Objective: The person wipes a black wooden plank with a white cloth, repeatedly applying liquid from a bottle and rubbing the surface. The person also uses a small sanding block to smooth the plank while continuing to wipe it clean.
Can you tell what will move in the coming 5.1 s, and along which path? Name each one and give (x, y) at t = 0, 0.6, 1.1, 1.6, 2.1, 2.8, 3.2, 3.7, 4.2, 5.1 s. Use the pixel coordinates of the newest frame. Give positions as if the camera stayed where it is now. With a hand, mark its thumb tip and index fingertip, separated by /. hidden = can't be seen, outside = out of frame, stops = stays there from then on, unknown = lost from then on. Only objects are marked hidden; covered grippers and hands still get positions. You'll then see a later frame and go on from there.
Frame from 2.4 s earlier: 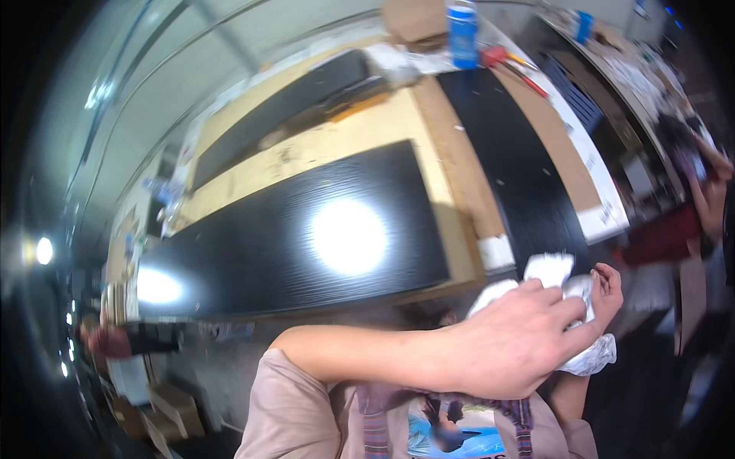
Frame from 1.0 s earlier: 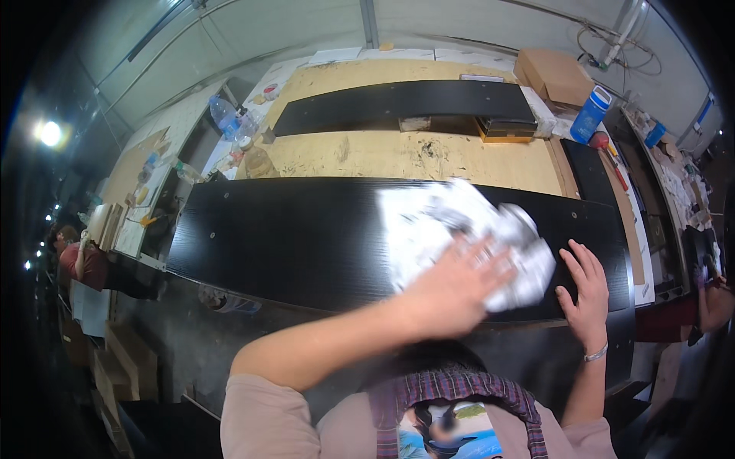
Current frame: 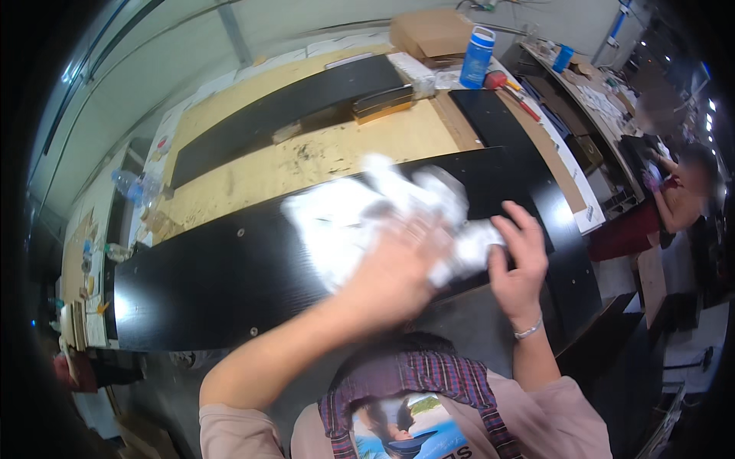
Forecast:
wide black wooden plank: (316, 262) (343, 250) (359, 252) (333, 249) (315, 258) (315, 250) (293, 256) (240, 271) (246, 268) (246, 268)
stained white cloth: (385, 224) (446, 159) (425, 145) (467, 234) (151, 363) (165, 315) (123, 316) (119, 294) (133, 316) (190, 298)
small flat gray sanding strip: hidden hidden hidden hidden hidden hidden hidden (104, 325) (104, 325) (166, 305)
left hand: (431, 281)/(443, 240) (479, 187)/(485, 169) (459, 164)/(479, 156) (493, 302)/(516, 291) (142, 350)/(136, 343) (196, 299)/(185, 277) (114, 309)/(109, 306) (123, 291)/(112, 273) (129, 320)/(124, 299) (168, 316)/(166, 313)
right hand: (495, 248)/(496, 219) (545, 233)/(533, 224) (544, 239)/(534, 228) (545, 237)/(537, 227) (553, 233)/(544, 221) (562, 220)/(556, 212) (516, 262)/(516, 246) (176, 323)/(151, 301) (147, 301)/(136, 288) (196, 299)/(183, 271)

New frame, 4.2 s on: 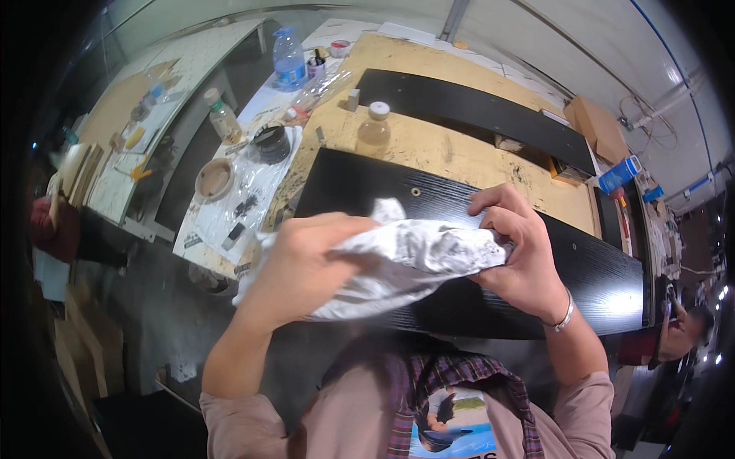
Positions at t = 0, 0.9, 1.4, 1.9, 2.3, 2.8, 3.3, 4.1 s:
stained white cloth: (390, 264) (471, 270) (513, 247) (504, 248) stops
small flat gray sanding strip: (273, 213) (278, 228) (268, 223) (222, 223) (380, 303) (378, 299) (432, 301) (389, 284)
left hand: (344, 259)/(371, 222) (273, 242)/(267, 235) (259, 233)/(256, 225) (217, 236)/(217, 231) (339, 305)/(360, 294) (337, 294)/(355, 286) (392, 297)/(414, 290) (355, 283)/(364, 275)
right hand: (467, 260)/(486, 238) (528, 284)/(527, 250) (547, 248)/(540, 225) (525, 248)/(531, 226) stops

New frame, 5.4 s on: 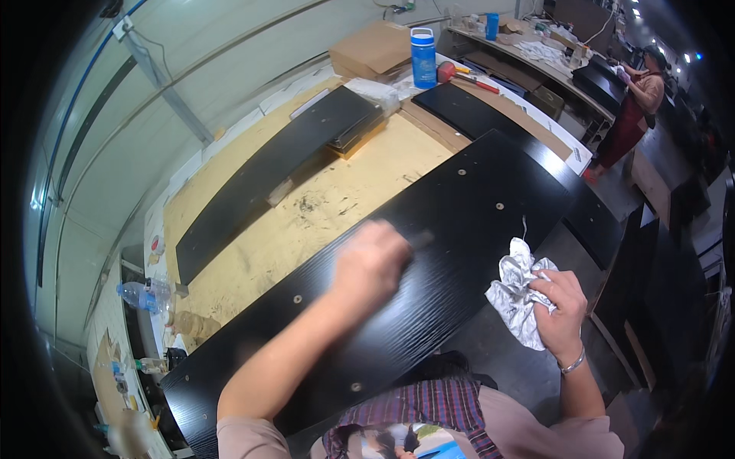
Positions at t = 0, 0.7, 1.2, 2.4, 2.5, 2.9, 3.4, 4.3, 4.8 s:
wide black wooden plank: (373, 293) (378, 284) (380, 280) (286, 346) (297, 350) stops
stained white cloth: (520, 296) (541, 237) (541, 236) (407, 215) (325, 273) (196, 388) (175, 398) (145, 378) (158, 402)
small flat gray sanding strip: (418, 241) (446, 190) (454, 161) outside (214, 445) (230, 423) hidden hidden hidden
left hand: (401, 251)/(403, 251) (430, 201)/(434, 199) (441, 173)/(439, 170) outside (220, 450)/(219, 449) (214, 418)/(212, 415) (157, 403)/(158, 400) (145, 392)/(132, 387) (140, 433)/(136, 415)
right hand: (542, 300)/(534, 285) (558, 249)/(553, 232) (554, 250)/(548, 228) (438, 194)/(420, 177) (326, 253)/(317, 228) (179, 375)/(177, 362) (168, 381)/(170, 360) (148, 359)/(155, 360) (155, 361)/(153, 357)

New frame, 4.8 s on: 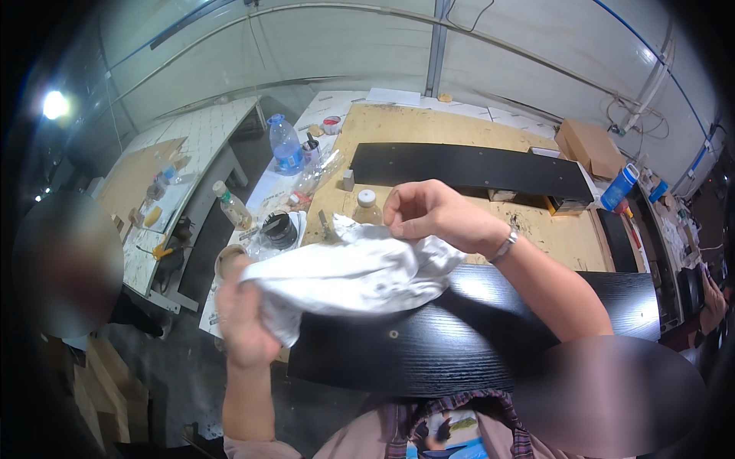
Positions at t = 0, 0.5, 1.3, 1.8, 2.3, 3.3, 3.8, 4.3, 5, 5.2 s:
wide black wooden plank: (494, 330) (494, 330) (494, 330) (494, 330) (494, 330) (485, 335) (473, 338) (494, 331) (481, 323) (485, 323)
stained white cloth: (345, 275) (235, 339) (289, 299) (298, 296) (286, 309) (335, 263) (351, 306) (334, 285) (422, 406) (400, 396)
white-capped bottle of yellowish liquid: (367, 211) (373, 213) (324, 200) (338, 174) (339, 205) (355, 213) stops
left hand: (237, 288)/(255, 259) (183, 359)/(190, 313) (266, 269)/(271, 255) (273, 269)/(281, 259) (260, 283)/(266, 270) (332, 281)/(353, 257) (444, 336)/(471, 306) (399, 307)/(407, 266) (380, 392)/(380, 376) (398, 391)/(405, 370)
right hand: (392, 230)/(390, 224) (364, 213)/(366, 202) (295, 242)/(295, 231) (303, 228)/(307, 222) (323, 198)/(336, 192) (481, 270)/(490, 279) (478, 269)/(490, 281) (475, 266)/(486, 283) (475, 267)/(486, 277) (477, 262)/(486, 273)

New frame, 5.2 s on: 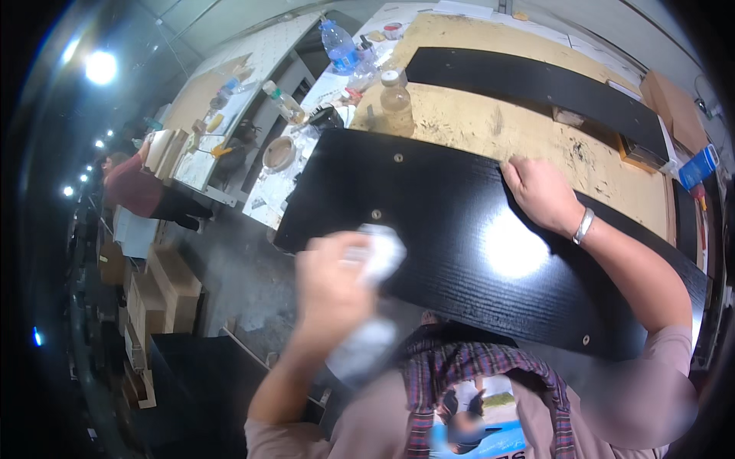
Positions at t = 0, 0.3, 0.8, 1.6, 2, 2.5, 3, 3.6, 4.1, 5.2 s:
wide black wooden plank: (505, 243) (506, 250) (497, 248) (543, 254) (589, 260) (651, 294) (668, 301) (669, 303) (665, 298) (668, 317)
stained white cloth: (370, 287) (335, 283) (278, 280) (413, 267) (554, 293) (647, 304) (653, 294) (653, 302) (656, 293) (673, 300)
left hand: (371, 282)/(382, 258) (325, 250)/(332, 235) (249, 250)/(243, 235) (454, 309)/(496, 265) (567, 325)/(609, 292) (644, 322)/(668, 301) (666, 276)/(683, 269) (672, 268)/(681, 274) (678, 270)/(686, 276) (684, 309)/(691, 311)
right hand: (502, 164)/(516, 183) (505, 163)/(517, 181) (505, 161)/(518, 181) (672, 247)/(680, 239) (686, 337)/(691, 337) (678, 352)/(682, 343) stops

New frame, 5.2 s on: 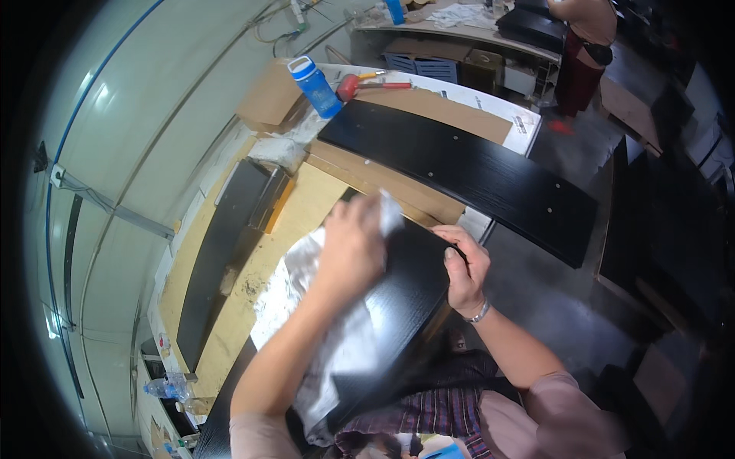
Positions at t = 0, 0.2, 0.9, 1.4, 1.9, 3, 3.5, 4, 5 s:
wide black wooden plank: (316, 350) (307, 347) (307, 345) (311, 347) (319, 342) (343, 351) (318, 352) stops
stained white cloth: (322, 310) (316, 352) (294, 364) (318, 336) (309, 332) outside outside outside outside
left hand: (371, 249)/(382, 226) (399, 363)/(434, 338) (339, 328)/(363, 303) (391, 295)/(422, 264) (376, 306)/(398, 272) outside/(249, 440) outside/(211, 454) outside outside
right hand: (447, 251)/(436, 235) (448, 251)/(436, 234) (447, 248)/(436, 233) (447, 249)/(435, 234) (453, 246)/(438, 232) (482, 218)/(464, 209) (248, 427)/(226, 407) outside (187, 433)/(189, 431)

